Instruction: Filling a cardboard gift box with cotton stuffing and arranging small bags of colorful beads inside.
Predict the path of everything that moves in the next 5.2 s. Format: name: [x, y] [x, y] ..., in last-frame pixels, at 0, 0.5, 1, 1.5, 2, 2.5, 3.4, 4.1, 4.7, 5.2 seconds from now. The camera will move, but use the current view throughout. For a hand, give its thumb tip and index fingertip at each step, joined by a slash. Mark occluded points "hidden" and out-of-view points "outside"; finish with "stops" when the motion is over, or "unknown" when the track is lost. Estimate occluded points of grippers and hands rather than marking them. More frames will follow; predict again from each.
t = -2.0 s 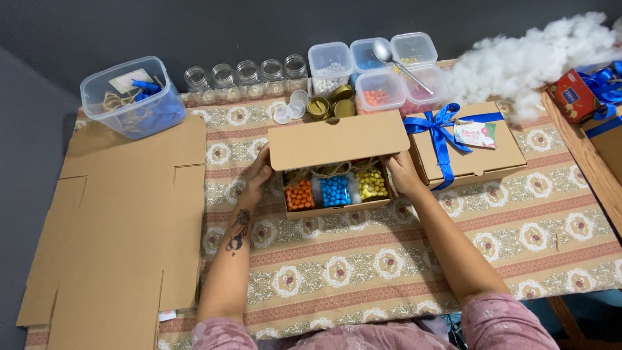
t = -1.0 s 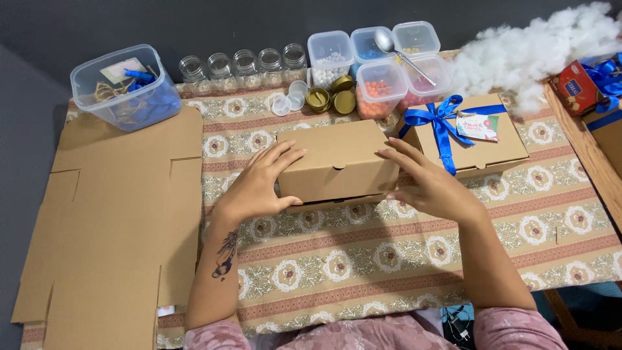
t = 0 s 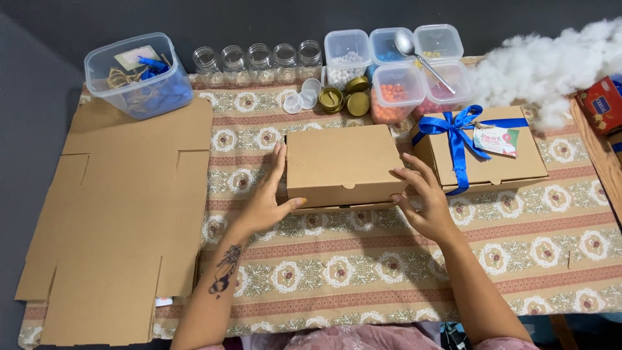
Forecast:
left hand: [305, 201]/[285, 145] [318, 198]/[296, 156] [314, 205]/[293, 160] [307, 205]/[299, 169] [301, 187]/[281, 156] [297, 195]/[279, 163] [311, 212]/[308, 180] [306, 208]/[285, 162] [307, 207]/[290, 164] [219, 111]/[214, 95]
right hand: [393, 194]/[392, 171] [394, 191]/[399, 166] [391, 190]/[399, 162] [406, 187]/[391, 180] [393, 187]/[397, 159] [385, 188]/[392, 155] [374, 204]/[376, 169] [369, 209]/[392, 159] [372, 206]/[375, 173] [371, 205]/[375, 172]

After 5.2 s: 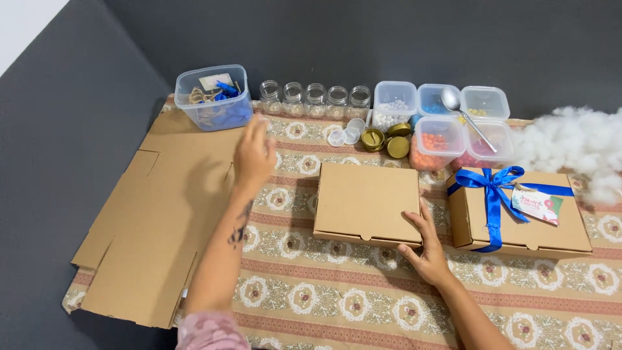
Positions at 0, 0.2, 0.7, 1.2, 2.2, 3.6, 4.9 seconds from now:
clear plastic tub of ribbons and twine: [214, 98] [215, 96] [243, 135] [250, 140] stops
printed paper gift tag: [216, 82] [216, 82] hidden hidden hidden [261, 130] hidden
left hand: [272, 136]/[270, 122] [242, 110]/[232, 92] [268, 145]/[261, 144] [255, 141]/[261, 138] [256, 151]/[258, 140] [250, 125]/[251, 125] [258, 141]/[262, 130]

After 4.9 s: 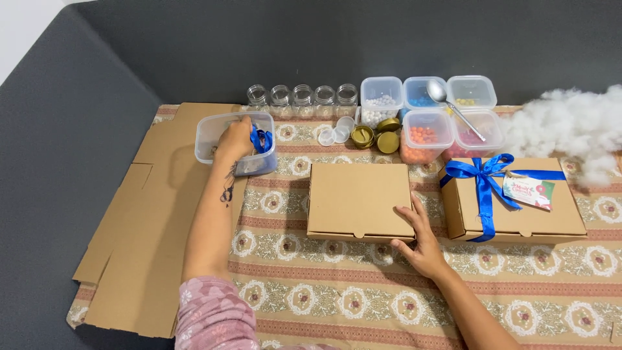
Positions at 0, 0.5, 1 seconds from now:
printed paper gift tag: hidden [235, 137] [223, 119]
left hand: [248, 145]/[250, 134] [226, 134]/[241, 107] [205, 128]/[226, 119]

